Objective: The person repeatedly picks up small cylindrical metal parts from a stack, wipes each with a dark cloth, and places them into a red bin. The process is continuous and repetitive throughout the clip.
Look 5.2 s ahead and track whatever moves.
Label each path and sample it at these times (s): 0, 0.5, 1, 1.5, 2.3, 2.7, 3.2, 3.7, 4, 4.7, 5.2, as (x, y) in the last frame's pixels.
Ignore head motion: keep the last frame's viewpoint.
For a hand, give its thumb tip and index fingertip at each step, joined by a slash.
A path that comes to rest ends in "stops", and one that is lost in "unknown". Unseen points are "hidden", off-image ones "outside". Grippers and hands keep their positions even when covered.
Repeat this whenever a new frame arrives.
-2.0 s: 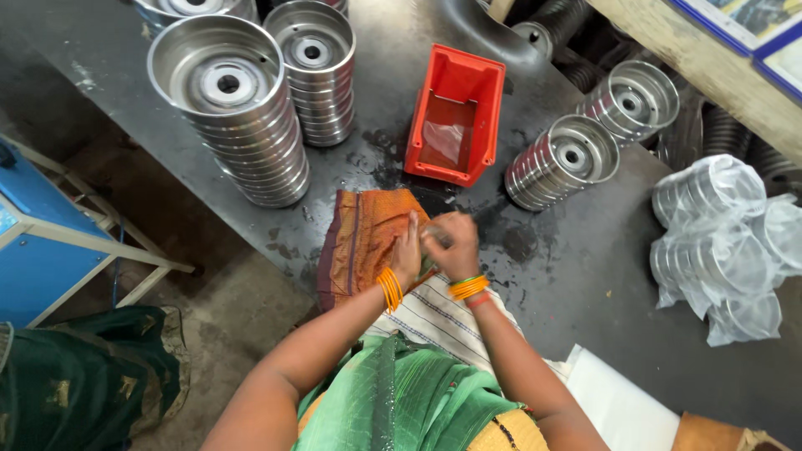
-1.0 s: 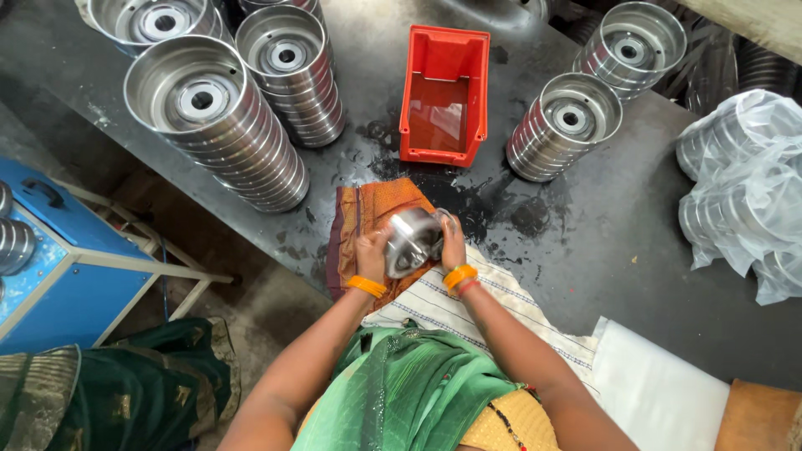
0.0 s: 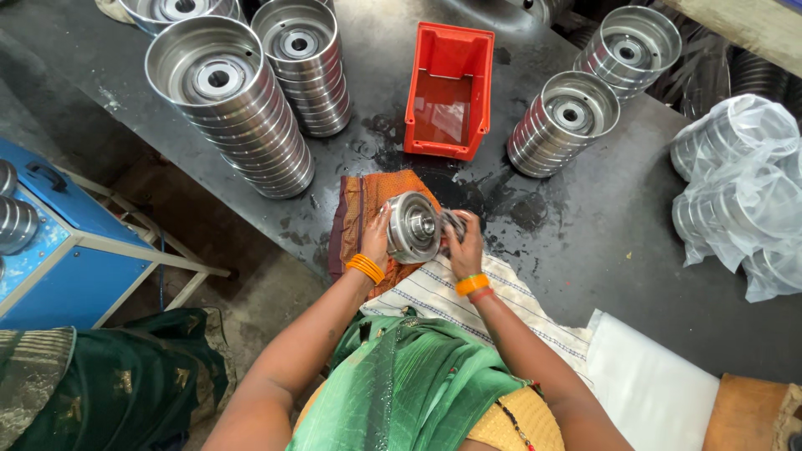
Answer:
steel cylindrical pulley: (412, 227) (416, 237) (425, 220) (426, 215) (438, 215) (529, 132) (591, 77) stops
steel cylindrical pulley: (296, 34) (296, 34) (296, 34) (296, 34) (296, 34) (296, 34) (296, 34) (289, 16) (330, 23) (431, 235) (426, 232)
dark wiping cloth: (452, 225) (443, 241) (452, 217) (430, 223) (481, 220) (481, 255) (481, 256) (480, 254) (483, 253) (451, 213) (429, 225)
left hand: (386, 206)/(393, 203) (418, 223)/(418, 220) (424, 258)/(425, 245) (414, 250)/(403, 227) (431, 252)/(436, 241) (525, 179)/(528, 161) (569, 130)/(587, 96) (330, 50)/(317, 41) (374, 58)/(358, 52) (408, 239)/(413, 260) (407, 215)/(419, 227)
right hand: (445, 226)/(448, 220) (433, 242)/(435, 236) (450, 226)/(452, 209) (443, 219)/(431, 212) (489, 208)/(485, 207) (488, 243)/(488, 241) (489, 245)/(488, 243) (486, 243)/(487, 241) (486, 241)/(492, 235) (437, 210)/(436, 210) (422, 225)/(426, 216)

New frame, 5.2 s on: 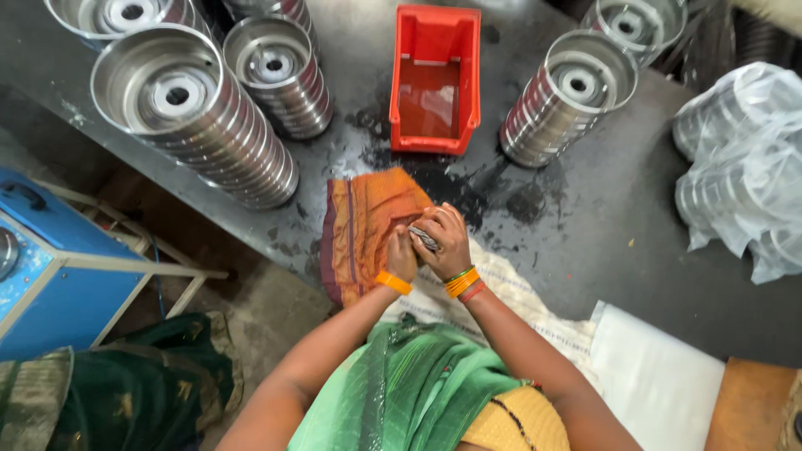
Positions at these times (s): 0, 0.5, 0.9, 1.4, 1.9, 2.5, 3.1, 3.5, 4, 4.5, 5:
steel cylindrical pulley: (422, 243) (408, 241) (416, 245) (418, 245) (416, 220) (414, 228) (457, 213) (586, 46) (592, 52) stops
steel cylindrical pulley: (268, 54) (268, 54) (268, 54) (268, 54) (268, 54) (268, 54) (268, 54) (268, 54) (268, 54) (274, 55) (367, 181)
dark wiping cloth: (425, 237) (439, 244) (433, 210) (436, 246) (480, 241) (423, 239) (473, 253) (480, 255) (473, 250) (471, 247) (482, 232)
left hand: (403, 227)/(418, 235) (370, 228)/(385, 226) (389, 231)/(406, 232) (408, 236)/(416, 231) (435, 257)/(433, 244) (409, 265)/(395, 240) (459, 234)/(450, 207) (567, 115)/(575, 94) (538, 96)/(553, 52) (314, 91)/(293, 72) (390, 169)/(384, 161)
right hand: (417, 238)/(421, 228) (443, 240)/(445, 234) (433, 215)/(432, 206) (430, 251)/(442, 237) (493, 222)/(485, 220) (424, 245)/(414, 237) (464, 257)/(476, 250) (469, 254)/(482, 248) (464, 249)/(477, 242) (460, 244)/(473, 239) (482, 219)/(489, 213)

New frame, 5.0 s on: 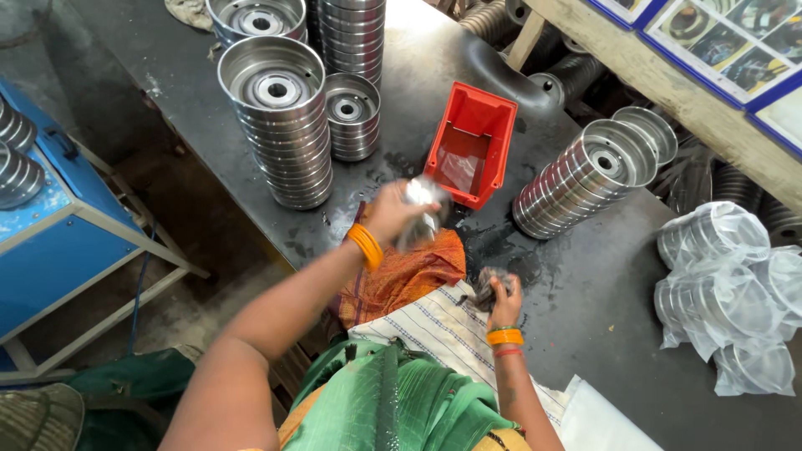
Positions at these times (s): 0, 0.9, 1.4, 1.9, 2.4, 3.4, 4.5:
steel cylindrical pulley: (420, 210) (416, 295) (419, 281) (425, 255) (428, 269) (426, 256) (489, 256)
dark wiping cloth: (490, 287) (447, 281) (447, 295) (410, 282) (447, 283) (420, 267) (459, 317)
left hand: (436, 206)/(428, 198) (396, 288)/(395, 271) (392, 251)/(402, 259) (393, 237)/(420, 250) (409, 249)/(423, 253) (410, 294)/(403, 274) (485, 291)/(494, 274)
right hand: (493, 275)/(500, 271) (441, 278)/(443, 273) (459, 267)/(449, 263) (407, 286)/(402, 274) (440, 278)/(445, 275) (425, 271)/(415, 257) (458, 318)/(462, 314)

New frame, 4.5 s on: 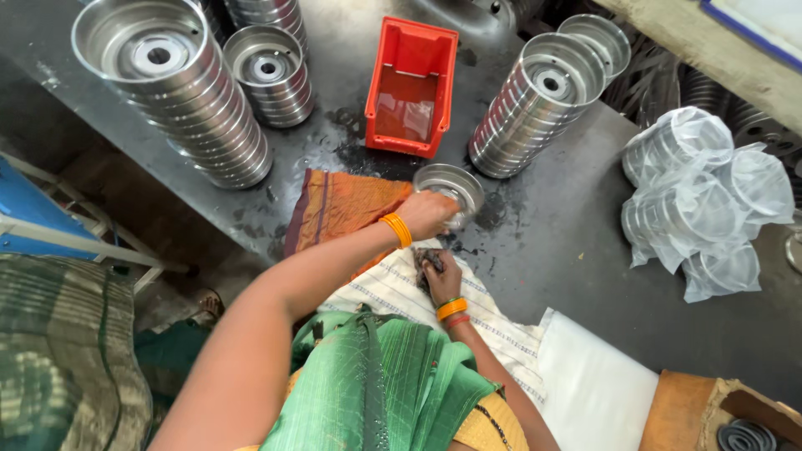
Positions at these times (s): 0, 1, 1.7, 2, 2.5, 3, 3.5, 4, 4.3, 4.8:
steel cylindrical pulley: (447, 197) (478, 198) stops
steel cylindrical pulley: (263, 59) (284, 57) (379, 238) (382, 238) (380, 235) (375, 210) (385, 230) (370, 223) (376, 212) (375, 206)
dark wiping cloth: (427, 263) (425, 261) (383, 213) (397, 204) (409, 216) (372, 238) (414, 236) (396, 252) (427, 247) (377, 222)
left hand: (445, 232)/(453, 213) (305, 49)/(290, 56) (361, 230)/(368, 244) (358, 251)/(354, 233) (364, 227)/(370, 234) (339, 201)/(377, 204) (360, 215)/(367, 207) (372, 208)/(375, 207) (391, 257)/(389, 242) (361, 243)/(364, 230)
right hand: (426, 264)/(430, 259) (416, 260)/(424, 252) (370, 215)/(377, 206) (400, 194)/(391, 195) (408, 206)/(397, 213) (367, 245)/(360, 231) (417, 221)/(420, 219) (385, 237)/(393, 229) (449, 227)/(440, 219) (380, 223)/(367, 207)

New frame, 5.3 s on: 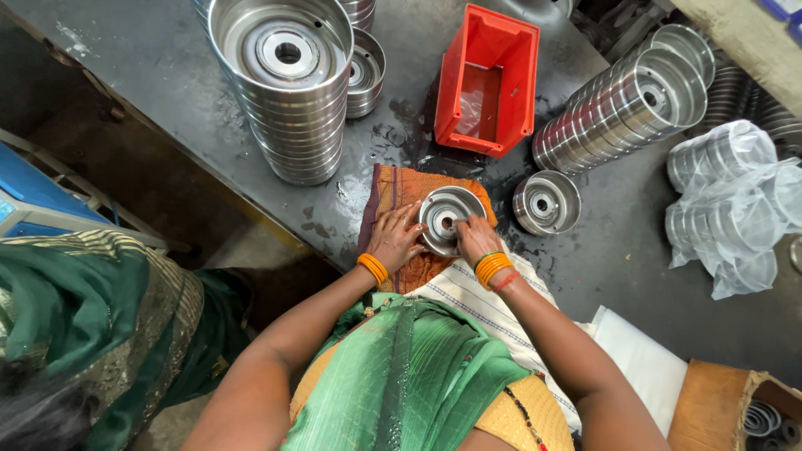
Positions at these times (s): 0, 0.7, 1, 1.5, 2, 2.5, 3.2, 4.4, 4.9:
steel cylindrical pulley: (451, 220) (450, 224) (452, 225) (498, 220) (554, 201) (561, 203) stops
steel cylindrical pulley: (360, 66) (360, 66) (360, 66) (360, 66) (360, 66) (344, 59) (461, 201) (448, 235) (438, 212)
dark wiping cloth: (457, 229) (434, 217) (460, 254) (469, 286) (479, 286) (477, 282) (508, 234) (456, 204) (440, 243)
left hand: (424, 252)/(424, 228) (427, 257)/(422, 233) (425, 258)/(421, 240) (497, 261)/(504, 235) (534, 228)/(543, 223) (372, 87)/(355, 72) (454, 177)/(455, 180) (431, 229)/(426, 239) (407, 193)/(426, 196)
right hand: (462, 232)/(458, 222) (444, 226)/(432, 216) (461, 249)/(469, 243) (488, 279)/(487, 275) (490, 280)/(489, 272) (489, 274)/(487, 266) (531, 226)/(526, 213) (467, 188)/(453, 191) (440, 248)/(437, 240)

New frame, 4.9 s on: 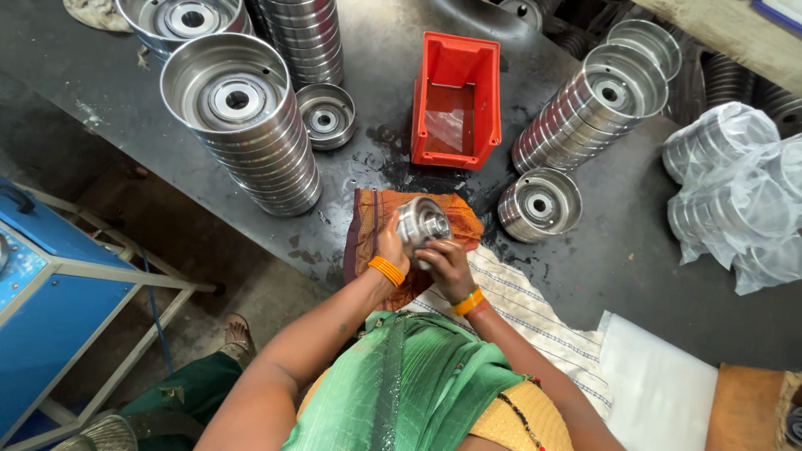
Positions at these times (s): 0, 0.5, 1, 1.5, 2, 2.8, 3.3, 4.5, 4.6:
steel cylindrical pulley: (424, 227) (418, 242) (443, 232) (438, 235) (439, 239) (543, 205) (554, 194) stops
dark wiping cloth: (426, 256) (436, 246) (474, 274) (430, 243) (441, 241) (475, 291) (497, 255) (441, 142) (444, 146)
left hand: (394, 212)/(413, 212) (388, 226)/(402, 225) (452, 252)/(449, 240) (424, 273)/(415, 248) (425, 277)/(421, 259) (520, 238)/(536, 230) (476, 248)/(476, 240) (347, 141)/(335, 130) (343, 138)/(342, 133)
right hand: (427, 261)/(421, 253) (430, 240)/(434, 232) (480, 256)/(471, 255) (438, 248)/(429, 231) (449, 252)/(441, 238) (483, 290)/(484, 279) (509, 251)/(511, 235) (441, 147)/(440, 133) (444, 151)/(443, 138)

